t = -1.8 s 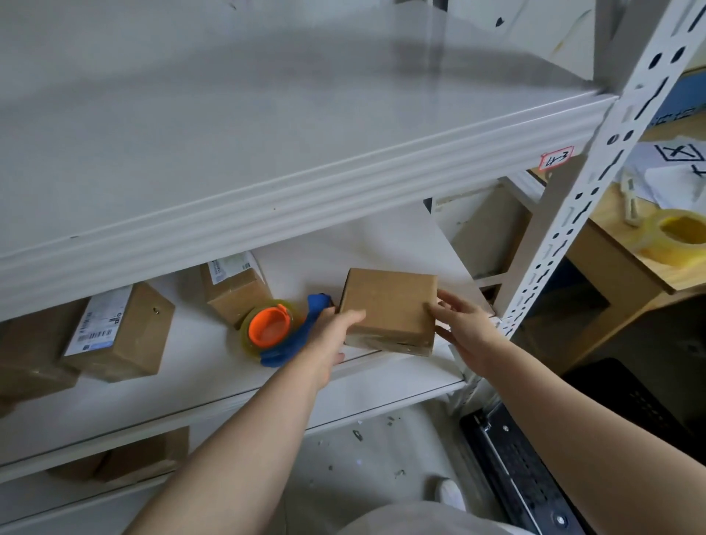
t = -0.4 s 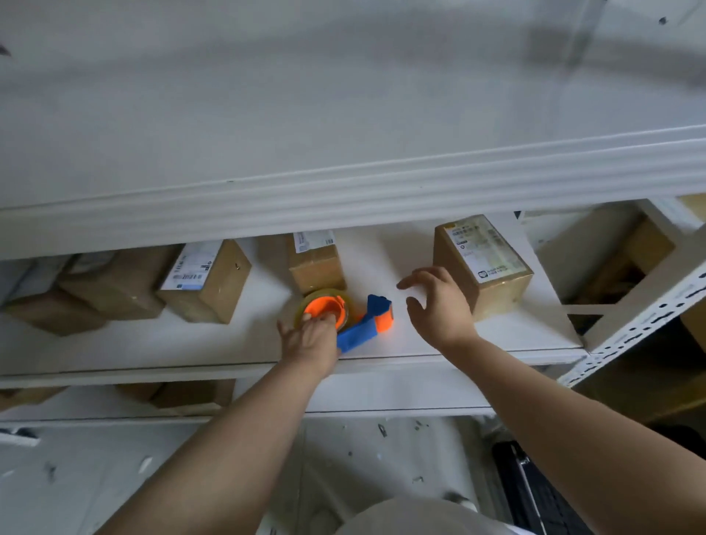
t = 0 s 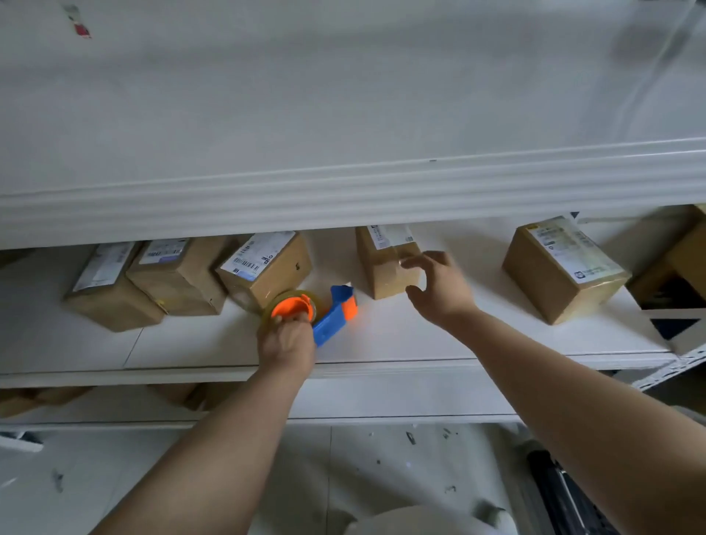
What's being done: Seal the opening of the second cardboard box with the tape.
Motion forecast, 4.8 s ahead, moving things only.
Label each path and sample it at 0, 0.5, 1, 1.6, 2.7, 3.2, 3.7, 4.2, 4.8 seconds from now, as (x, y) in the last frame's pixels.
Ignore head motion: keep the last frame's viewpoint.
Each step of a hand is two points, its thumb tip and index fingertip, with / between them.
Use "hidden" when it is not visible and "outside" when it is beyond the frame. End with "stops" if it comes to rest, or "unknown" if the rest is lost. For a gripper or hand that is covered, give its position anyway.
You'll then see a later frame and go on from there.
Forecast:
cardboard box with hole and white labels: (389, 259) (391, 272) (420, 304) (418, 310) (433, 298) (432, 318) (426, 323) (424, 309) (433, 304)
blue and orange tape dispenser: (310, 315) (288, 313) (305, 318) stops
left hand: (311, 340)/(303, 315) (342, 301)/(338, 276) (395, 317)/(381, 306) (371, 274)/(373, 287) (402, 271)/(406, 285) (381, 295)/(389, 306) (400, 306)/(396, 301) (376, 313)/(381, 303) (393, 282)/(409, 295)
right hand: (414, 285)/(403, 259) (392, 291)/(399, 272) (453, 330)/(465, 289) (478, 284)/(462, 303) (485, 296)/(474, 283) (465, 298)/(480, 299) (476, 316)/(478, 299) (473, 309)/(466, 299) (475, 299)/(468, 281)

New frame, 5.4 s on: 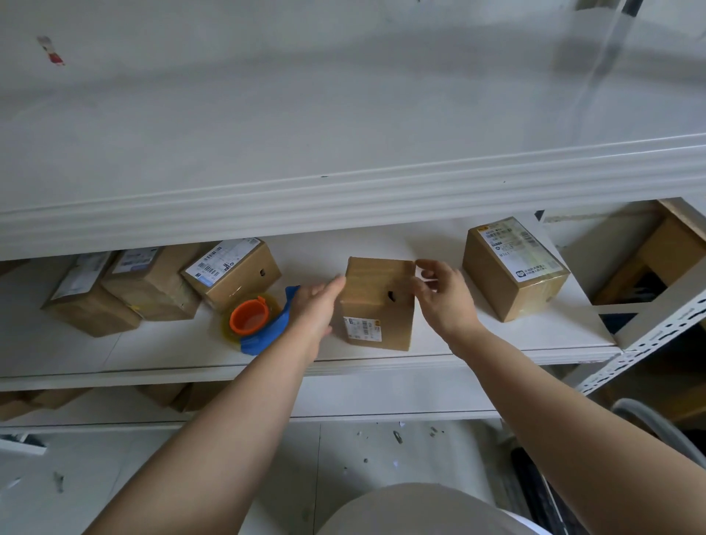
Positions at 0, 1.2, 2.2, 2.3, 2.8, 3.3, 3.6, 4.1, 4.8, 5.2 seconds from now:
blue and orange tape dispenser: (259, 321) (260, 351) (313, 429) (312, 425) (256, 350) (274, 289) (283, 279) (291, 274) (295, 279) (299, 282)
left hand: (342, 275)/(335, 285) (266, 397)/(247, 321) (279, 446)/(303, 381) (277, 441)/(308, 381) (223, 372)/(258, 307) (238, 308)/(274, 254) (252, 293)/(287, 246) (259, 284)/(293, 239) (261, 288)/(297, 247) (263, 293)/(301, 251)
right hand: (412, 275)/(416, 262) (351, 338)/(333, 332) (375, 405)/(372, 396) (379, 400)/(373, 397) (434, 334)/(431, 340) (432, 285)/(432, 291) (436, 278)/(434, 282) (437, 279)/(435, 282) (432, 290)/(431, 294) (416, 298)/(434, 296)

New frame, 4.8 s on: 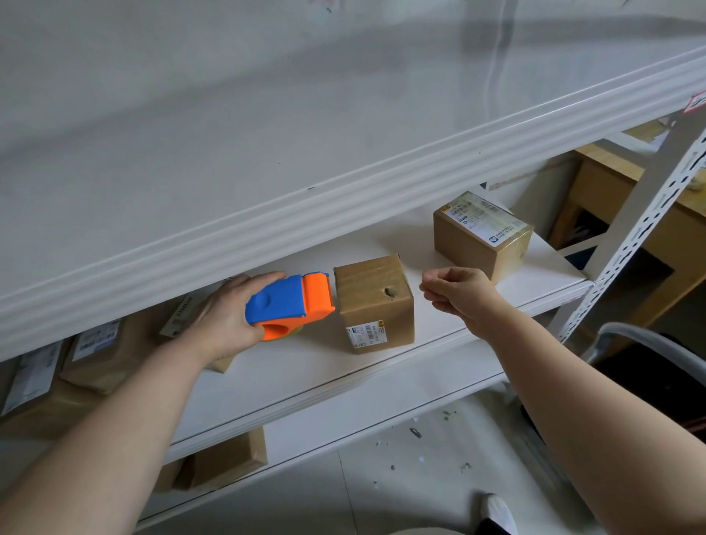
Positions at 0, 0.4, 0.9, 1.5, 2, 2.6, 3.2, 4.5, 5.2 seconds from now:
cardboard box with hole and white labels: (375, 302) (375, 302) (375, 302) (354, 346) (373, 345) (373, 333) (374, 334) (377, 332) (376, 321)
blue and orange tape dispenser: (287, 306) (291, 307) (295, 309) (313, 307) (357, 306) (239, 347) (251, 354) (273, 352) (303, 296)
left hand: (254, 325)/(279, 272) (257, 330)/(284, 276) (265, 331)/(286, 279) (276, 331)/(290, 256) (311, 322)/(347, 264) (192, 369)/(224, 306) (206, 377)/(235, 320) (226, 377)/(246, 320) (256, 309)/(267, 275)
right hand: (423, 277)/(422, 281) (410, 289)/(424, 282) (403, 322)/(419, 252) (371, 348)/(354, 272) (402, 350)/(389, 273) (413, 350)/(389, 279) (416, 348)/(388, 280) (342, 363)/(308, 284) (398, 338)/(381, 259)

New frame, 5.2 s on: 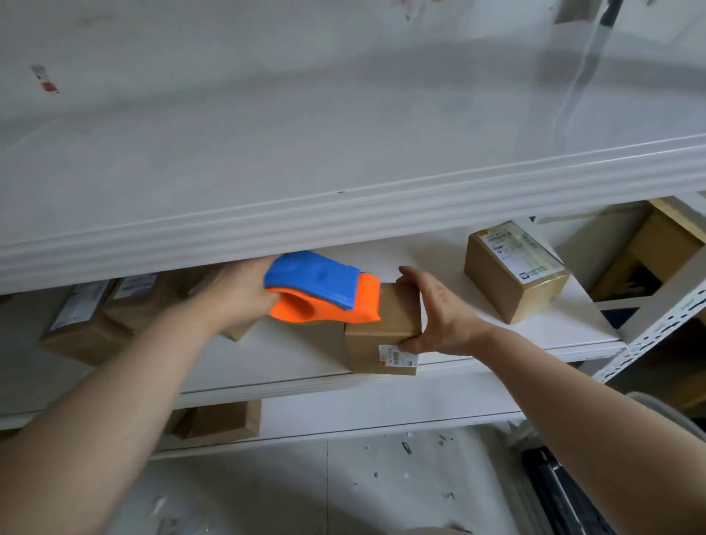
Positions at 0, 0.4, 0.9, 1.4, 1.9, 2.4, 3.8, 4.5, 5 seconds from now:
cardboard box with hole and white labels: (385, 329) (382, 326) (381, 326) (379, 331) (377, 350) (377, 340) (376, 338) (368, 348) (367, 332)
blue and orange tape dispenser: (320, 289) (262, 296) (292, 311) (295, 315) (365, 319) (276, 305) (285, 334) (344, 300) (266, 295)
left hand: (274, 291)/(291, 262) (216, 300)/(232, 286) (245, 317)/(274, 276) (250, 320)/(274, 282) (321, 314)/(357, 267) (233, 312)/(265, 267) (243, 336)/(265, 297) (293, 293)/(328, 246) (224, 294)/(228, 270)
right hand: (402, 350)/(403, 270) (399, 350)/(399, 269) (389, 363)/(382, 270) (354, 357)/(349, 272) (408, 378)/(411, 298) (404, 363)/(399, 289) (343, 374)/(334, 302) (374, 365)/(387, 276) (374, 352)/(382, 271)

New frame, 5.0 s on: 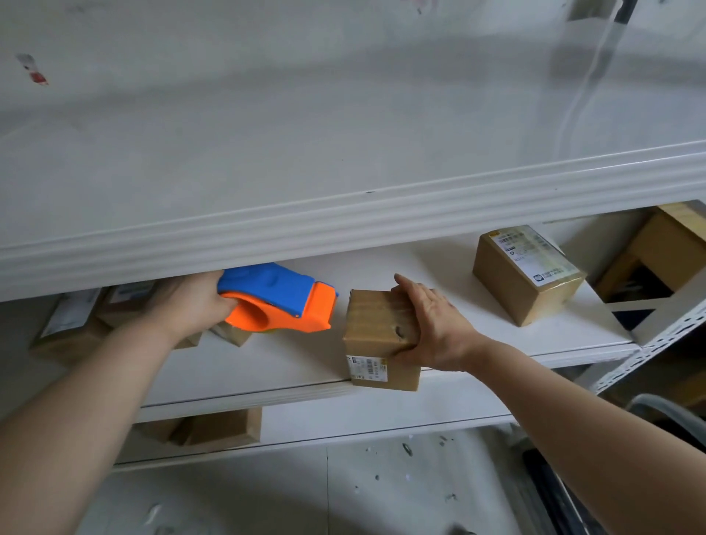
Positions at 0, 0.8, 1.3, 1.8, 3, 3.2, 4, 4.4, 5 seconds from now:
cardboard box with hole and white labels: (383, 338) (382, 338) (376, 355) (370, 358) (368, 356) (367, 357) (378, 371) (376, 361) (375, 361)
blue and orange tape dispenser: (275, 299) (267, 292) (248, 329) (237, 348) (268, 365) (270, 364) (378, 343) (269, 336) (235, 362)
left hand: (231, 299)/(234, 273) (226, 284)/(231, 272) (198, 334)/(223, 288) (183, 355)/(211, 306) (224, 377)/(239, 331) (228, 376)/(238, 331) (322, 334)/(350, 275) (211, 343)/(237, 285) (184, 373)/(201, 321)
right hand: (392, 359)/(396, 274) (392, 357)/(393, 273) (390, 379)/(381, 286) (385, 385)/(370, 288) (366, 411)/(344, 302) (359, 408)/(334, 309) (402, 393)/(404, 297) (399, 388)/(398, 297) (401, 390)/(396, 298)

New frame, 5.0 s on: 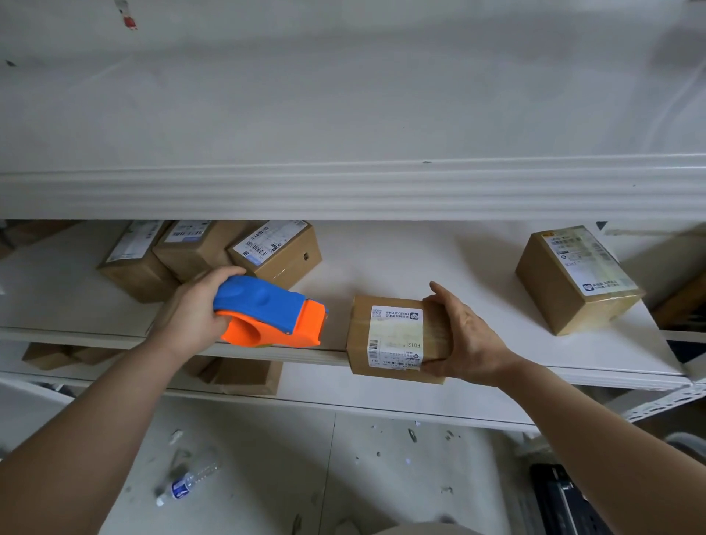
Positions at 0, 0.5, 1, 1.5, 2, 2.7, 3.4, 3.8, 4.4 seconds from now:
cardboard box with hole and white labels: (398, 339) (398, 334) (404, 337) (401, 340) (408, 344) (414, 333) (407, 335) stops
blue and orange tape dispenser: (267, 313) (302, 324) (303, 326) (355, 301) (375, 296) (306, 278) (312, 312) (313, 314) (323, 302)
left hand: (222, 314)/(243, 270) (260, 327)/(276, 285) (262, 327)/(277, 288) (297, 294)/(318, 244) (319, 286)/(340, 235) (257, 277)/(283, 226) (267, 311)/(286, 269) (271, 311)/(286, 270) (270, 298)/(291, 252)
right hand: (419, 371)/(431, 282) (394, 390)/(395, 299) (365, 364)/(361, 281) (409, 369)/(426, 284) (410, 355)/(417, 262) (420, 357)/(422, 266) (412, 360)/(414, 266) (365, 366)/(367, 282) (386, 341)/(387, 263)

